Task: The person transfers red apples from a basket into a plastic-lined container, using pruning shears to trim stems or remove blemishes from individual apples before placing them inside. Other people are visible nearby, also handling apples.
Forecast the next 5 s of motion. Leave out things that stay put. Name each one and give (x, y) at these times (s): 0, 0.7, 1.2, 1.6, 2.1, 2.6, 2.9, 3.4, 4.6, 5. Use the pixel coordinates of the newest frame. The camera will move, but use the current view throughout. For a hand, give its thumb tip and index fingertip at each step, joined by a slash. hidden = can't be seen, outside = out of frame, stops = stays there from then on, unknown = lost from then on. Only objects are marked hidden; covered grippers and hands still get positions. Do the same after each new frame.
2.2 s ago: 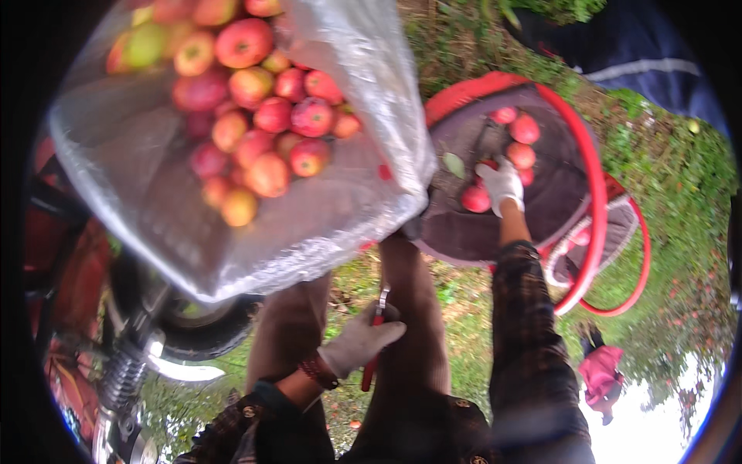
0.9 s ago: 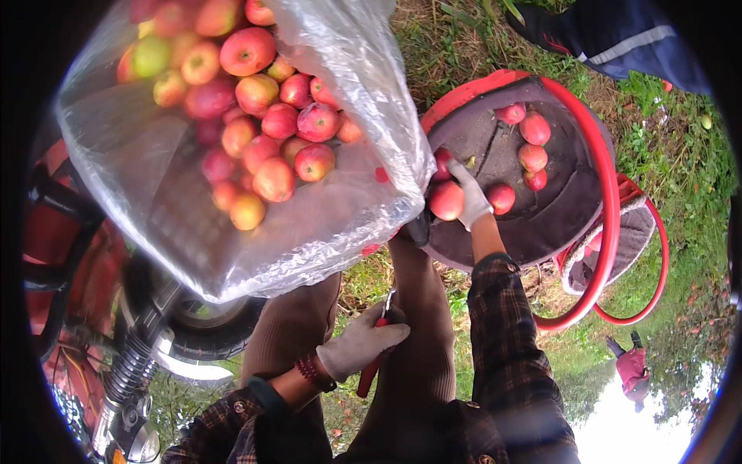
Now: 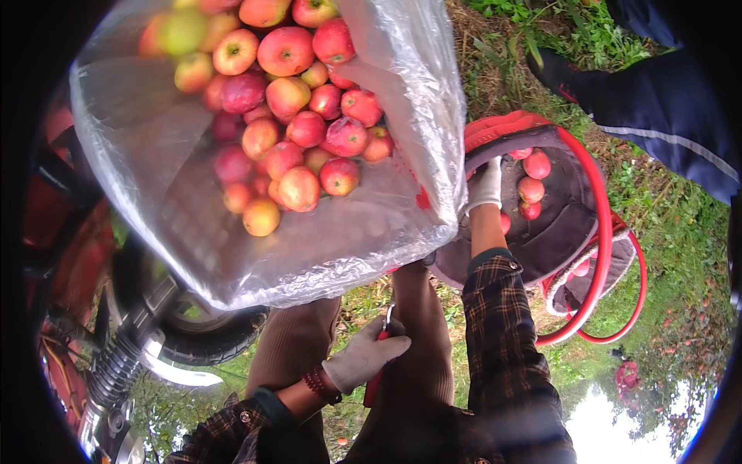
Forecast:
red-handled pruning shears: (379, 354) (383, 348) (388, 352) (380, 348) (385, 353) (381, 345) (390, 345) (389, 339) (385, 354) (384, 353)
red apple: (487, 211) (511, 195) (316, 178) (360, 109) stops
red apple: (492, 177) (523, 166) (242, 121) hidden hidden hidden hidden hidden hidden hidden
red apple: (503, 223) (503, 223) (503, 223) (503, 223) (501, 231) (292, 208) (332, 182) (380, 154) stops
dark red apple: hidden hidden hidden hidden hidden hidden hidden hidden (476, 204) (466, 241)
left hand: (409, 342)/(404, 337) (411, 337)/(408, 334) (415, 343)/(412, 335) (407, 335)/(403, 330) (413, 345)/(404, 338) (408, 332)/(404, 330) (417, 338)/(413, 332) (417, 329)/(411, 326) (412, 346)/(406, 340) (412, 345)/(403, 339)
right hand: (495, 145)/(479, 137) (541, 181)/(517, 161) (291, 104)/(276, 107) (346, 176)/(336, 144) (505, 214)/(517, 215) (299, 232)/(289, 183) (367, 233)/(365, 191) (523, 143)/(530, 142) (488, 194)/(492, 191) (455, 226)/(463, 214)

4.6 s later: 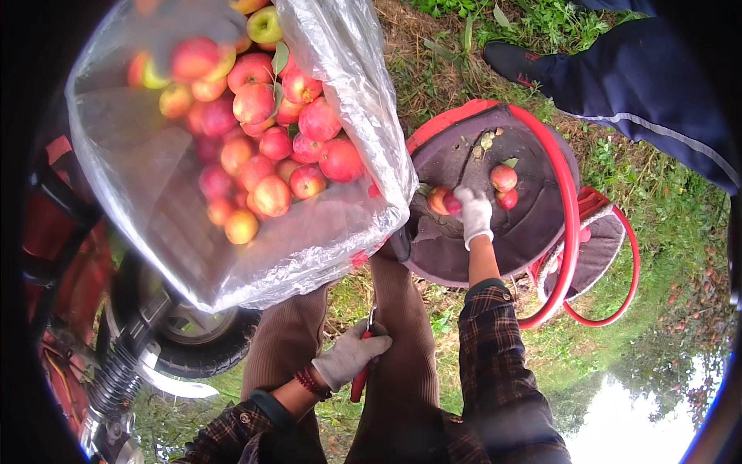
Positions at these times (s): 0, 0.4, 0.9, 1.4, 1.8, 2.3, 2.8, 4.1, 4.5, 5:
red-handled pruning shears: (364, 351) (363, 350) (376, 350) (376, 348) (365, 351) (355, 348) (364, 348) (359, 351) (377, 352) (336, 381)
red-orange apple: (439, 201) (435, 215) (472, 218) (257, 168) (253, 148) stops
dark red apple: (453, 203) (447, 241) (472, 261) (373, 203) (288, 158) stops
pale red apple: (503, 177) (503, 177) (503, 177) (503, 177) (503, 177) (479, 180) (490, 162) hidden hidden hidden
small red apple: (507, 198) (507, 198) (507, 198) (507, 198) (503, 201) (462, 211) hidden hidden hidden hidden
yellow apple: hidden hidden hidden hidden hidden hidden (438, 201) hidden (442, 213) (296, 234)
left hand: (390, 341)/(385, 337) (389, 340)/(382, 335) (399, 341)/(394, 339) (400, 339)/(395, 337) (390, 343)/(384, 338) (383, 337)/(378, 335) (391, 338)/(386, 338) (389, 339)/(385, 336) (403, 340)/(399, 340) (351, 364)/(350, 358)
right hand: (458, 189)/(463, 186) (430, 225)/(439, 214) (491, 226)/(463, 217) (249, 187)/(254, 152) (514, 183)/(514, 186) (473, 187)/(476, 190) (512, 168)/(504, 161) (420, 215)/(429, 205) (452, 212)/(457, 201) (298, 250)/(313, 209)

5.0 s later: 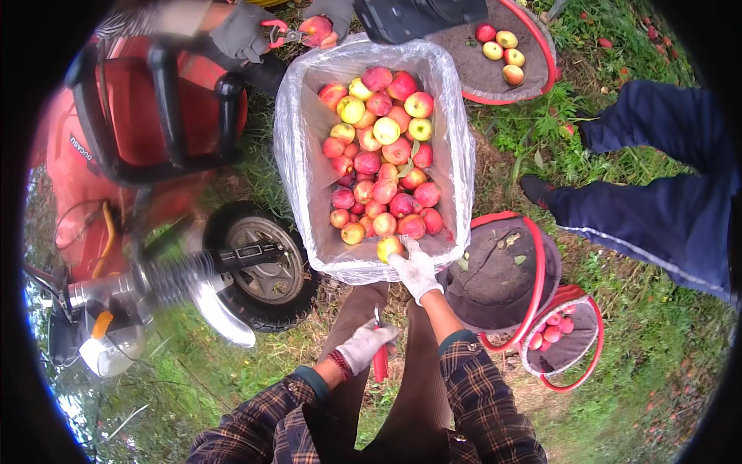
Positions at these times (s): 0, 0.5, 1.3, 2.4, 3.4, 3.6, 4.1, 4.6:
red-handled pruning shears: (379, 346) (392, 421) outside hidden hidden hidden hidden hidden
blemished dark red apple: hidden hidden hidden (397, 147) outside outside outside (541, 345)
left hand: (397, 332)/(393, 333) (416, 410)/(409, 394) outside/(407, 463) (401, 175)/(385, 162) unknown
right hand: (392, 256)/(403, 240) (402, 447)/(418, 409) outside (383, 413)/(362, 404) unknown

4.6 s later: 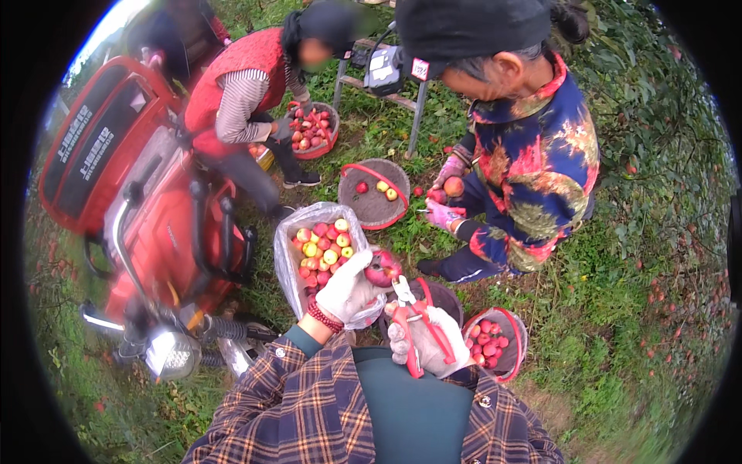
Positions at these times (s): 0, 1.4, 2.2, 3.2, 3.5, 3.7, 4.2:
red-handled pruning shears: (414, 322) (464, 373) (444, 358) (398, 364) (387, 365) (380, 365) (351, 351)
blemished dark red apple: (381, 268) (392, 203) (380, 227) stops
red apple: hidden hidden hidden (340, 263) (342, 264) (351, 291) (325, 308)
left hand: (371, 254)/(382, 248) (395, 183)/(399, 186) (356, 301)/(360, 303) (347, 262)/(334, 262) (350, 266)/(344, 266) (343, 281)/(351, 282) (304, 299)/(325, 291)
right hand: (431, 306)/(394, 311) (482, 366)/(459, 357) (463, 344)/(437, 342) (379, 365)/(369, 373) (382, 363)/(372, 370) (390, 357)/(377, 359) (364, 341)/(336, 348)

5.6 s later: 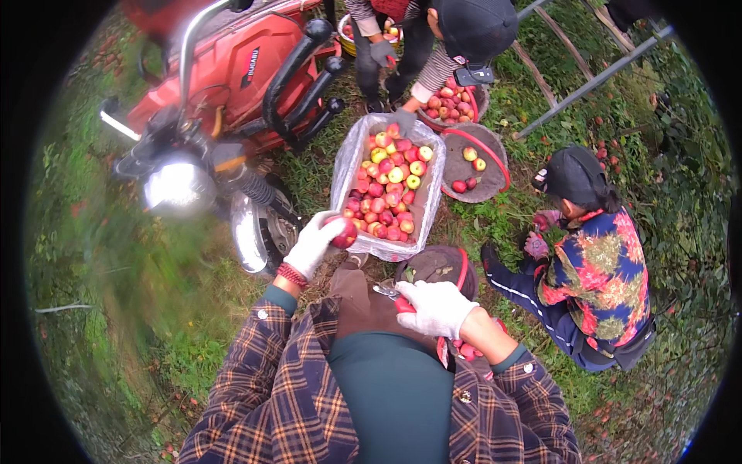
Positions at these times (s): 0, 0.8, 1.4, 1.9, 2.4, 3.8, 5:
red-handled pruning shears: (402, 302) (372, 346) (374, 322) (436, 260) (428, 301) (374, 320) (380, 319)
red apple: hidden (393, 199) (394, 195) (422, 219) (421, 239) (379, 229) hidden
left hand: (342, 220)/(342, 214) (373, 213)/(366, 203) (399, 203)/(387, 190) (417, 240)/(427, 201) (406, 260)/(426, 222) (383, 242)/(386, 223) (428, 246)/(426, 244)
right hand: (402, 321)/(404, 294) (378, 341)/(361, 340) (384, 320)/(362, 320) (460, 256)/(418, 251) (457, 286)/(407, 281) (374, 324)/(369, 325) (389, 315)/(371, 312)

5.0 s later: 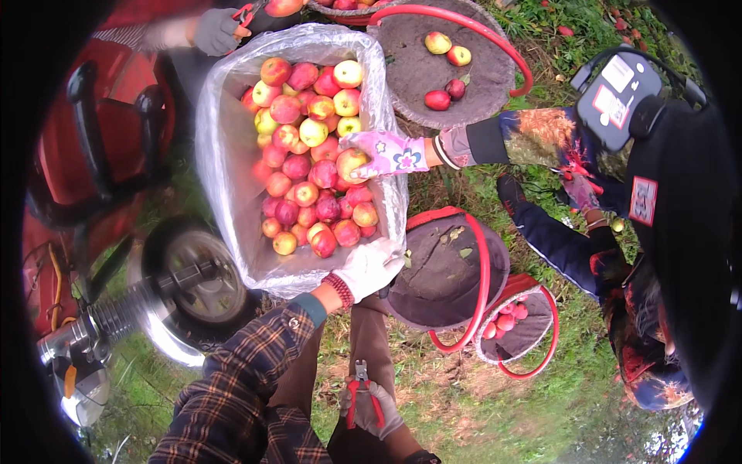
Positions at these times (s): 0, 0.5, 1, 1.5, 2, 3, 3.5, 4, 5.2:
red-handled pruning shears: (362, 392) (369, 392) (373, 391) (368, 390) (445, 424) (502, 382) (448, 393) (457, 398) (424, 408)
red basket with dark lining: (446, 270) (446, 270) (446, 270) (446, 270) (446, 270) (477, 363) (555, 424) (516, 391) (516, 391)
red basket with light gray lining: (514, 321) (514, 321) (514, 321) (514, 321) (514, 321) (509, 324) (455, 368) (473, 345) (446, 304)
left hand: (403, 260)/(400, 250) (369, 216)/(368, 211) (420, 284)/(422, 270) (450, 341)/(448, 319) (412, 357)/(411, 345) (524, 398)/(515, 400) outside (542, 414)/(550, 406) (412, 308)/(409, 298)
right hand: (372, 385)/(347, 381) (379, 383)/(357, 382) (385, 382)/(358, 380) (384, 382)/(359, 376) (456, 422)/(450, 405) (513, 375)/(510, 366) (479, 372)/(479, 362) (475, 388)/(469, 381) (434, 412)/(418, 390)

